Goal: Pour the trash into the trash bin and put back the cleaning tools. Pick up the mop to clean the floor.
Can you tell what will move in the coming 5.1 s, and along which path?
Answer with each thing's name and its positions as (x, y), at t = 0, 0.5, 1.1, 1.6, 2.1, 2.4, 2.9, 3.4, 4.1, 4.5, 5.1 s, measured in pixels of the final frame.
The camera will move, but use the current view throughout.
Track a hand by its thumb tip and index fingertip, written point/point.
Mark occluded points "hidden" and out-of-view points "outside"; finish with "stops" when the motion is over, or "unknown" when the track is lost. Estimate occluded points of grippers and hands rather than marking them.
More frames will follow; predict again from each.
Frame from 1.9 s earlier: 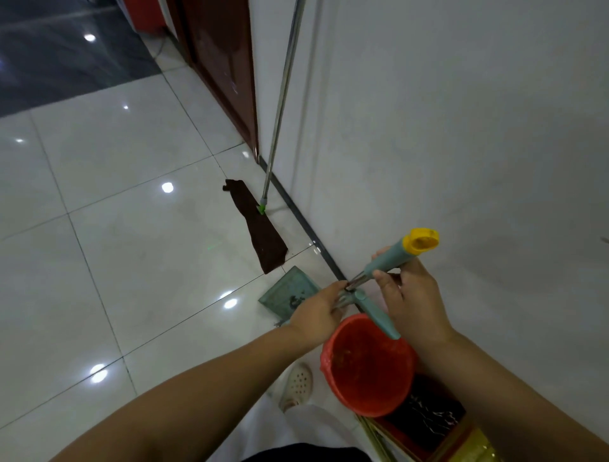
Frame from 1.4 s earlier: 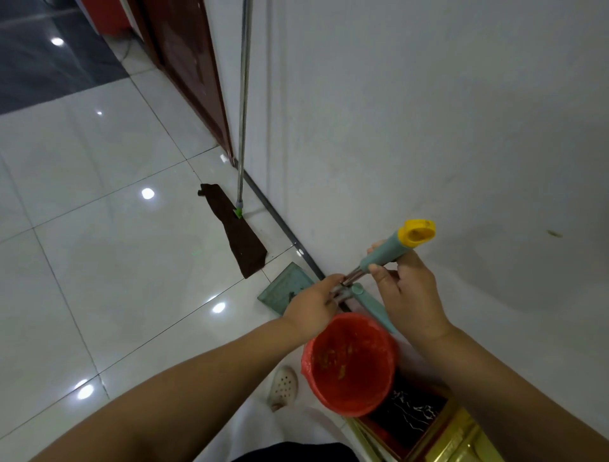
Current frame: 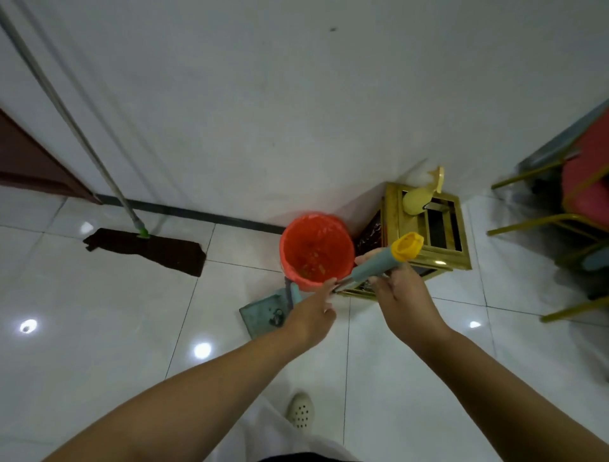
green-handled flat mop with brown cloth: (100, 167) (100, 167) (100, 167) (100, 167) (100, 167) (100, 167) (100, 167) (100, 167) (61, 101) (9, 125) outside
teal broom with yellow cap: (344, 284) (385, 302) (383, 305) (375, 324) stops
teal long-handled dustpan: (266, 314) (306, 332) (314, 349) (295, 347) stops
left hand: (331, 305)/(334, 276) (381, 330)/(388, 302) (389, 337)/(401, 315) (362, 305)/(371, 295) (236, 214)/(252, 207) (88, 176)/(104, 168) outside outside outside outside outside
right hand: (368, 275)/(358, 255) (421, 294)/(417, 277) (414, 303)/(416, 290) (442, 245)/(457, 236) (241, 177)/(240, 179) (96, 143)/(82, 147) outside outside outside outside outside

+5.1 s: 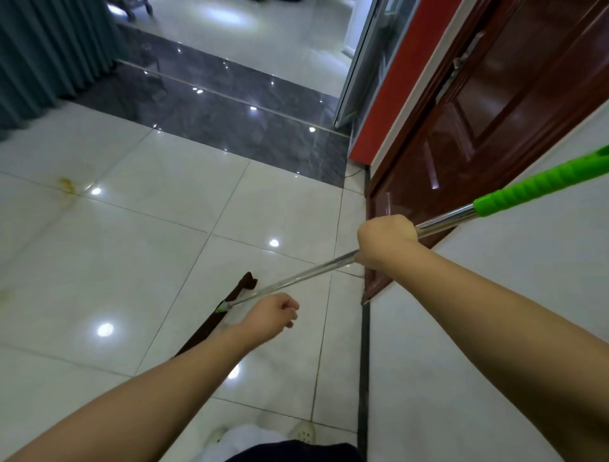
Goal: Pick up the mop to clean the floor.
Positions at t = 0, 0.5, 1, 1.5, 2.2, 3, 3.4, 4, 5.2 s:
green-handled flat mop with brown cloth: (333, 265) (247, 272) (224, 297) (213, 280) (163, 309) (116, 325) (82, 338) outside outside
left hand: (293, 311)/(298, 310) (215, 312)/(223, 308) (170, 324)/(179, 318) (179, 303)/(184, 299) (179, 285)/(184, 279) (132, 299)/(134, 295) (91, 318)/(90, 308) outside outside
right hand: (363, 247)/(369, 246) (259, 265)/(254, 267) (227, 291)/(225, 293) (220, 270)/(225, 268) (198, 279)/(197, 288) (150, 288)/(152, 289) (102, 301)/(85, 298) outside outside

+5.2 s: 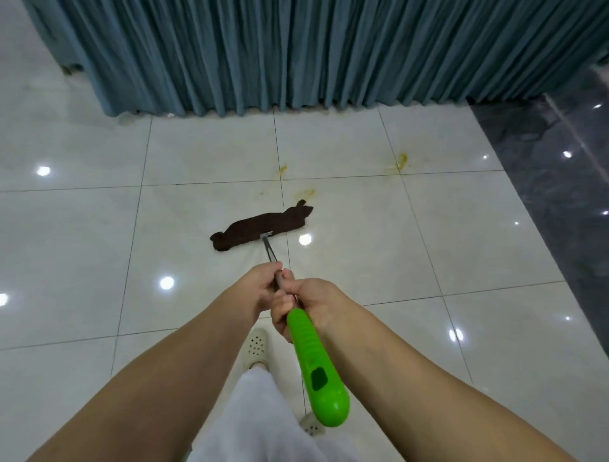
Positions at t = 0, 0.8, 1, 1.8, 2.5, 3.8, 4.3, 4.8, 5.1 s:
green-handled flat mop with brown cloth: (273, 259) (336, 367) (323, 339) (262, 220) (216, 99) (234, 22) (211, 32) (197, 91) (162, 114)
right hand: (274, 283)/(281, 273) (332, 394)/(357, 412) (332, 386)/(351, 383) (269, 235)/(277, 227) (205, 89)/(209, 87) (231, 14)/(231, 9) (196, 16)/(198, 14) (167, 74)/(175, 77) (124, 105)/(130, 100)

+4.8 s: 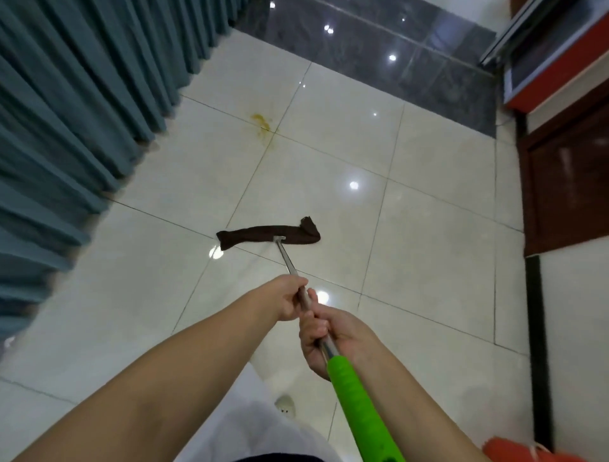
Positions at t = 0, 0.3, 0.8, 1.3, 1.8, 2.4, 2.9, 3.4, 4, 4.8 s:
green-handled flat mop with brown cloth: (293, 272) (335, 328) (289, 381) (246, 290) (200, 177) (202, 179) (201, 278) outside outside (54, 263)
left hand: (309, 283)/(310, 290) (348, 330)/(351, 341) (303, 375)/(308, 387) (269, 299)/(269, 305) (220, 198)/(222, 204) (215, 195)/(221, 206) (218, 287)/(221, 298) (223, 458)/outside outside (98, 282)/(85, 291)
right hand: (303, 297)/(306, 290) (357, 369)/(364, 358) (315, 435)/(318, 408) (261, 320)/(268, 314) (194, 195)/(200, 185) (191, 196)/(192, 190) (180, 323)/(181, 313) outside outside (1, 316)/(10, 294)

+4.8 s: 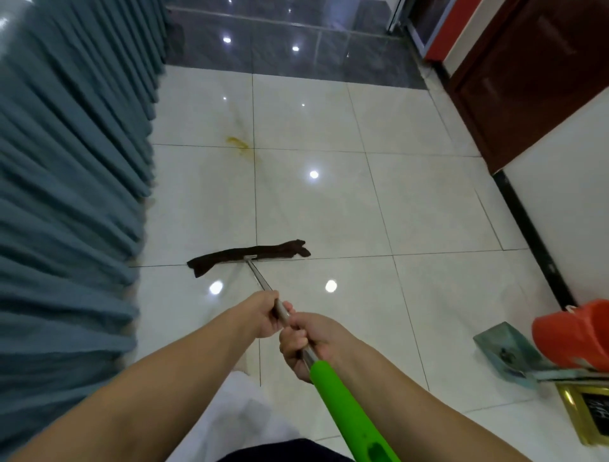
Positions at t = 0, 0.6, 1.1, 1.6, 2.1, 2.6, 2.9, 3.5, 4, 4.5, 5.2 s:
green-handled flat mop with brown cloth: (267, 289) (219, 178) (227, 146) (247, 88) (247, 74) (225, 39) (207, 17) (201, 16) (219, 55) (239, 82) (216, 75)
left hand: (280, 298)/(285, 306) (231, 198)/(233, 195) (236, 166)/(237, 159) (253, 110)/(255, 103) (251, 93)/(254, 89) (230, 59)/(234, 54) (212, 40)/(215, 34) (205, 34)/(205, 29) (222, 74)/(226, 74) (248, 106)/(253, 107) (224, 96)/(225, 92)
right hand: (284, 329)/(289, 309) (224, 191)/(224, 189) (232, 156)/(232, 152) (252, 90)/(249, 86) (248, 76)/(248, 75) (225, 39)/(225, 37) (202, 19)/(201, 14) (193, 16)/(193, 12) (214, 52)/(218, 50) (238, 78)/(239, 70) (216, 75)/(218, 68)

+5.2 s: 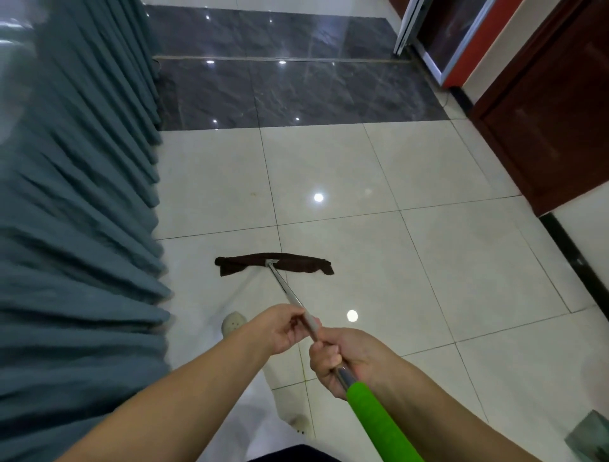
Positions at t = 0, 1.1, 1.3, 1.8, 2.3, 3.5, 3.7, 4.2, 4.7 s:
green-handled flat mop with brown cloth: (297, 304) (231, 175) (231, 195) (238, 136) (248, 84) (319, 167) (335, 198) (349, 215) (301, 206)
left hand: (303, 313)/(308, 316) (238, 191)/(239, 192) (236, 208)/(237, 210) (245, 157)/(247, 155) (252, 101)/(255, 104) (318, 184)/(317, 185) (333, 218)/(332, 220) (354, 243)/(358, 245) (306, 230)/(311, 228)
right hand: (311, 333)/(315, 325) (228, 177)/(219, 175) (225, 199)/(223, 201) (238, 137)/(234, 132) (245, 79)/(238, 73) (311, 169)/(315, 156) (323, 201)/(329, 192) (356, 229)/(349, 222) (308, 222)/(309, 217)

